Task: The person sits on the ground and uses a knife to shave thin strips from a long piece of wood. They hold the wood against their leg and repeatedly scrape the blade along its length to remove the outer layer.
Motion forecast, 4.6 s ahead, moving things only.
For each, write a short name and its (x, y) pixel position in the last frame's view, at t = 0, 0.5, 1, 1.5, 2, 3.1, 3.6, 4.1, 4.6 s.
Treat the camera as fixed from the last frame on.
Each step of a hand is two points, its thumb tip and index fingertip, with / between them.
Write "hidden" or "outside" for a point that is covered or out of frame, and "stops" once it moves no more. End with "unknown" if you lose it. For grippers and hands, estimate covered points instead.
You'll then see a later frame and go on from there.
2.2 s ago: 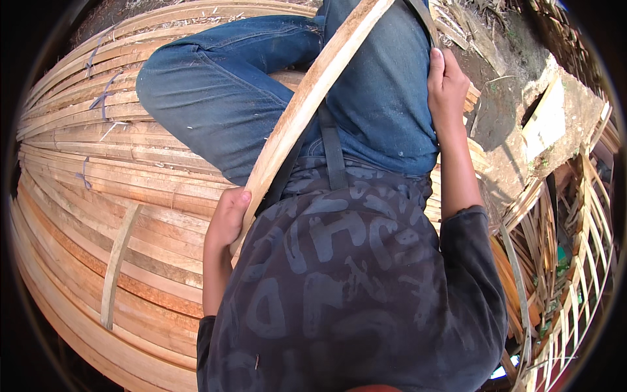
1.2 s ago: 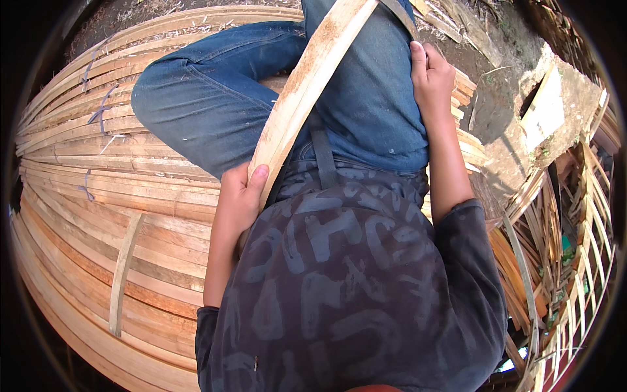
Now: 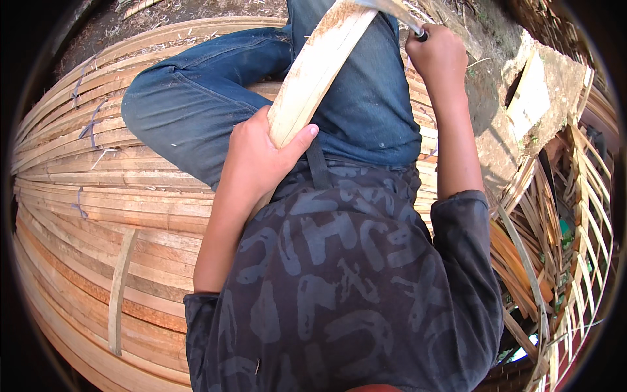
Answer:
long pale wood strip: (313, 71) (315, 77) (319, 69) (314, 69) (310, 74) (296, 73) (302, 72) (313, 68) (317, 67)
curved knife with wooden handle: (405, 18) (389, 40) (424, 10) (400, 13) (454, 23) (388, 17) outside (524, 26) (395, 1)
left hand: (310, 129)/(287, 117) (294, 122)/(269, 129) (300, 120)/(268, 134) (294, 120)/(267, 133) (273, 145)/(254, 149) (272, 148)/(262, 138) (280, 146)/(269, 140) (281, 150)/(270, 144) (291, 151)/(276, 137)
right hand: (415, 25)/(426, 32) (400, 45)/(414, 53) (436, 17)/(443, 17) (420, 22)/(427, 21) (446, 28)/(453, 40) (391, 26)/(406, 33) (410, 6)/(414, 2) (511, 35)/(514, 47) (411, 12)/(420, 8)

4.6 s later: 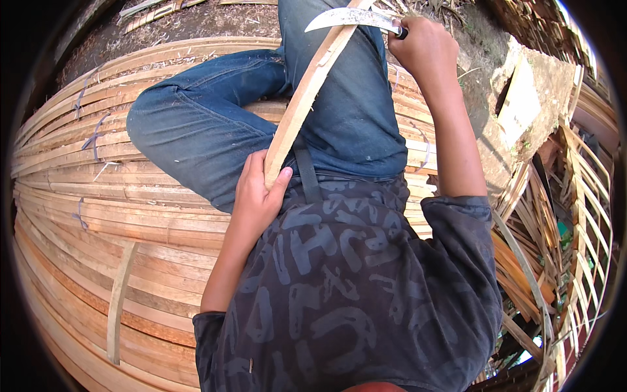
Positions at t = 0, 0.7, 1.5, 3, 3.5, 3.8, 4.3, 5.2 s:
long pale wood strip: (309, 88) (310, 87) (309, 78) (300, 75) (300, 77) (284, 90) stops
curved knife with wooden handle: (380, 22) (418, 6) (393, 38) (401, 47) (399, 44) (375, 56) (367, 60) hidden
left hand: (286, 168)/(272, 155) (287, 166)/(271, 156) (278, 163)/(254, 151) (267, 161)/(244, 151) (281, 155)/(252, 104) (340, 141)/(340, 129) (340, 129)/(345, 117) (366, 142)/(367, 128)
right hand: (395, 31)/(403, 27) (422, 16)/(430, 14) (400, 50)/(408, 50) (399, 81)/(390, 56) (410, 58)/(385, 57) (401, 66)/(364, 80) (405, 78)/(364, 98) unknown

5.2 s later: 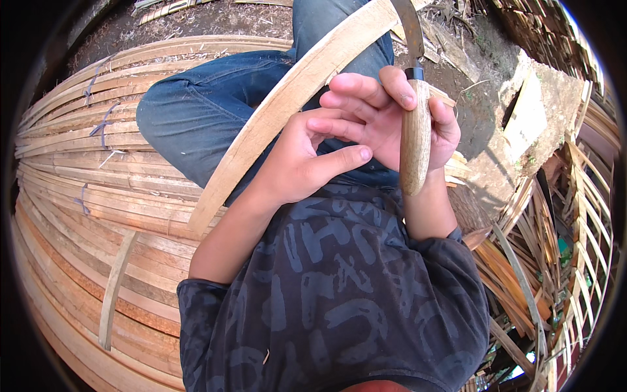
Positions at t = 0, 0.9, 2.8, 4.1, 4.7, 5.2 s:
long pale wood strip: (294, 88) (303, 75) (288, 85) (290, 74) (297, 65) (300, 62)
curved knife with wooden handle: hidden (403, 64) (405, 30) (378, 25) (411, 8) outside
left hand: (367, 146)/(369, 132) (233, 129)/(223, 113) (242, 121)/(241, 128) (237, 119)/(236, 130) (238, 121)/(236, 134) (240, 116)/(238, 130)

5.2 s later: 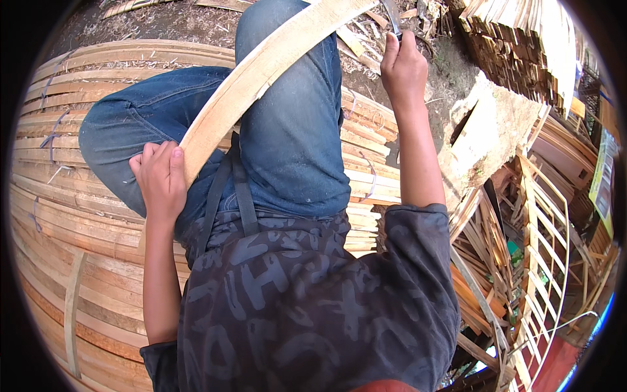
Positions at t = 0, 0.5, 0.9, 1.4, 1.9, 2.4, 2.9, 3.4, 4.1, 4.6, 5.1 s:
curved knife with wooden handle: (394, 22) (394, 26) (330, 43) (397, 12) (390, 18) (452, 15) (405, 40) (322, 55) (395, 19) (394, 28) (402, 18)
right hand: (388, 35)/(397, 40) (393, 35)/(383, 55) (335, 65)/(352, 64) (392, 24)/(402, 34) (381, 32)/(380, 47) (433, 33)/(438, 45) (395, 62)/(386, 74) (328, 79)/(338, 75) (378, 42)/(392, 43) (399, 29)/(380, 48) (398, 39)/(405, 45)

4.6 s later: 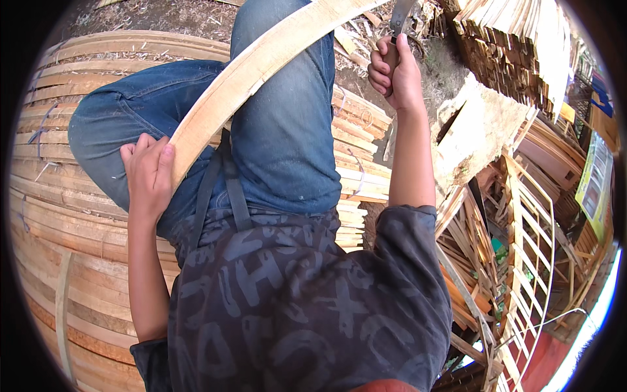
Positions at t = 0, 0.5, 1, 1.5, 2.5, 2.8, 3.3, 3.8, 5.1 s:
long pale wood strip: (245, 76) (249, 74) (243, 88) (231, 99) (231, 107) (230, 106) (225, 106) stops
curved knife with wooden handle: (396, 31) (404, 22) (368, 71) (317, 68) (337, 89) (341, 87) (340, 81) (329, 89) (336, 85)
right hand: (401, 33)/(380, 51) (398, 42)/(404, 48) (377, 75)/(354, 81) (319, 93)/(329, 95) (342, 108)/(327, 112) (348, 103)/(334, 112) (360, 88)/(345, 100) (348, 92)/(336, 108) (344, 99)/(332, 113)

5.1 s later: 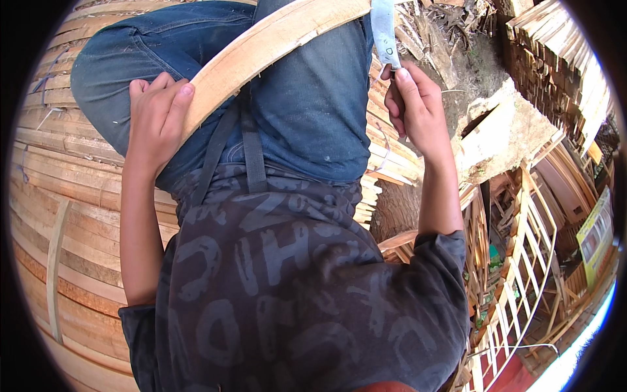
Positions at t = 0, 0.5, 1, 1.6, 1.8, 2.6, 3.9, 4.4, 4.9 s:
long pale wood strip: (253, 54) (251, 54) (252, 55) (252, 55) (254, 52) (260, 77) stops
curved knife with wooden handle: (389, 54) (434, 44) (390, 53) (408, 53) (377, 54) (390, 34) (391, 55) (407, 71) (514, 104)
left hand: (188, 86)/(185, 95) (188, 86)/(185, 97) (188, 87)/(186, 96) (188, 86)/(186, 95) (194, 83)/(190, 92) (227, 90)/(226, 107) (225, 94)/(230, 102) (222, 98)/(223, 107) (222, 101)/(223, 112)
right hand: (396, 70)/(378, 82) (431, 60)/(408, 64) (403, 66)/(381, 74) (414, 66)/(392, 69) (374, 76)/(370, 69) (390, 56)/(403, 66) (374, 80)/(379, 76) (385, 86)/(392, 100) (485, 93)/(478, 111)

